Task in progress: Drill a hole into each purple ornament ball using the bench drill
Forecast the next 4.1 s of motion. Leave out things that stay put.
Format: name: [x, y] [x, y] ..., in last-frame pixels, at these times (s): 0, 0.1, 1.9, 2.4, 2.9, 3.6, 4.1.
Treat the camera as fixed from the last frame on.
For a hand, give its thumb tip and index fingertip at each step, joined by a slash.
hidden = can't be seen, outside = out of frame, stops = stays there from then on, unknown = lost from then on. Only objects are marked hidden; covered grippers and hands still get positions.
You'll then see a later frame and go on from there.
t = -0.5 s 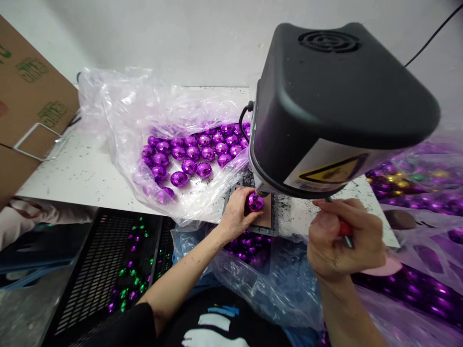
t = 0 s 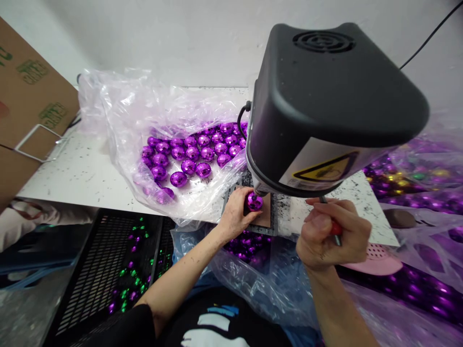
drill feed lever with red knob: [334, 228] [333, 229] hidden [407, 120] [405, 173] [340, 228] [333, 227]
purple ornament ball: [203, 170] [203, 170] [241, 197] [254, 202] stops
left hand: [261, 209]/[255, 192] [261, 209]/[254, 191] [246, 196]/[244, 187] [259, 208]/[255, 191] stops

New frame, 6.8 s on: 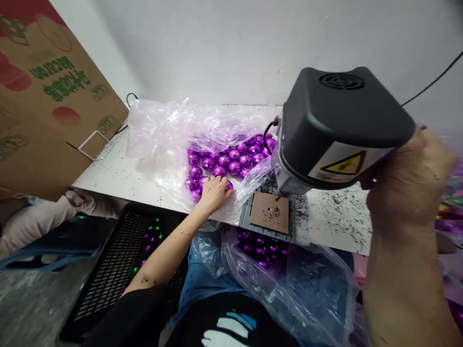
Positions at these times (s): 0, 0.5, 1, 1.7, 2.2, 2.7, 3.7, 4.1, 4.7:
drill feed lever with red knob: hidden hidden hidden [418, 145] [365, 225] [356, 227] [419, 164] hidden hidden
purple ornament ball: [227, 187] [256, 205] [266, 203] [272, 206] [273, 207] [273, 207] [273, 222] hidden hidden
purple ornament ball: [206, 184] [206, 184] [206, 184] [206, 184] [206, 184] [206, 184] [206, 184] [206, 184] [217, 183]
left hand: [233, 188]/[228, 180] [261, 204]/[258, 201] [272, 210]/[267, 194] [278, 213]/[274, 198] [278, 213]/[274, 198] [279, 214]/[274, 198] [279, 233]/[276, 212] [244, 212]/[245, 199] [215, 179]/[221, 174]
right hand: [387, 122]/[376, 146] [392, 119]/[364, 141] [395, 118]/[372, 145] [387, 141]/[369, 151] [337, 213]/[335, 206] [332, 211]/[327, 208] [406, 139]/[376, 157] unknown

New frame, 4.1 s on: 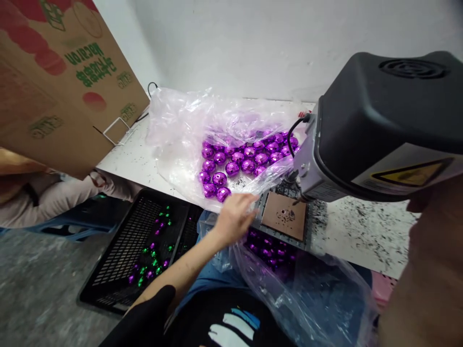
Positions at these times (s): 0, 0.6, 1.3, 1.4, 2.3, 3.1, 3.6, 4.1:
drill feed lever with red knob: hidden hidden outside outside outside [410, 246] [396, 247] [366, 238]
purple ornament ball: [220, 179] [232, 178] [274, 200] [279, 200] [288, 209] stops
left hand: [257, 211]/[259, 198] [231, 175]/[236, 170] [280, 206]/[273, 192] [283, 208]/[276, 192] [296, 215]/[291, 202] stops

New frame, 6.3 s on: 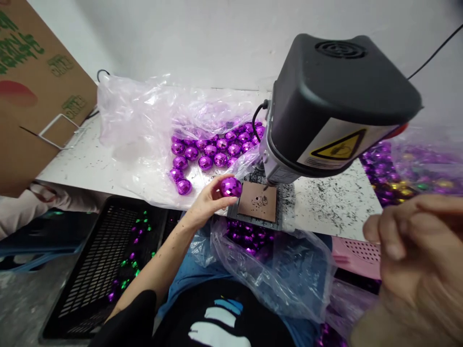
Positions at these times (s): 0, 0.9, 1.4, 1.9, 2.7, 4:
drill feed lever with red knob: [396, 129] [396, 129] [408, 113] [369, 203] [341, 216] [406, 153]
purple ornament ball: [230, 187] [262, 196] [262, 195] [263, 196] [263, 195] hidden
left hand: [238, 197]/[234, 178] [266, 202]/[262, 187] [266, 202]/[263, 188] [266, 203]/[263, 188] [267, 203]/[263, 188] [235, 180]/[238, 170]
right hand: [397, 206]/[424, 198] [402, 187]/[407, 178] [392, 102]/[374, 118] [336, 189]/[348, 187] [320, 201]/[314, 201] [393, 124]/[362, 151]

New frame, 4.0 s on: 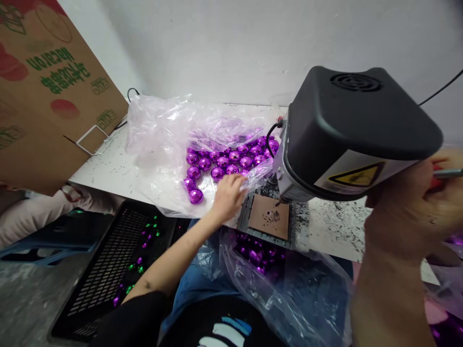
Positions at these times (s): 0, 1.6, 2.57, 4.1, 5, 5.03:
drill feed lever with red knob: [435, 180] hidden hidden [342, 236] [419, 155] [419, 155]
purple ornament ball: [232, 171] [264, 203] [274, 211] [274, 211] [268, 253] [267, 255]
left hand: [246, 193]/[250, 182] [267, 204]/[264, 195] [278, 218]/[275, 203] [280, 221]/[275, 203] [276, 269]/[277, 240] [274, 273]/[276, 243]

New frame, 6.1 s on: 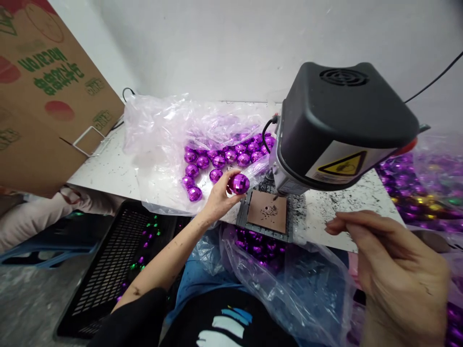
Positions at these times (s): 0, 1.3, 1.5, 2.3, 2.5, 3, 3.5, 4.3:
drill feed lever with red knob: [405, 147] hidden hidden [412, 142] [410, 144] [417, 138] [426, 148] [366, 236]
purple ornament ball: [239, 183] [243, 229] [242, 231] [259, 204] [266, 203] [270, 205] stops
left hand: [245, 194]/[240, 172] [233, 216]/[242, 222] [244, 230]/[249, 222] [267, 213]/[261, 194] [272, 211]/[266, 193] [276, 215]/[272, 197] stops
right hand: [343, 226]/[338, 216] [242, 237]/[245, 219] [240, 239]/[245, 215] [390, 112]/[367, 117] [385, 123]/[368, 121] [389, 128]/[394, 106] [401, 127]/[381, 145] [335, 214]/[334, 207]

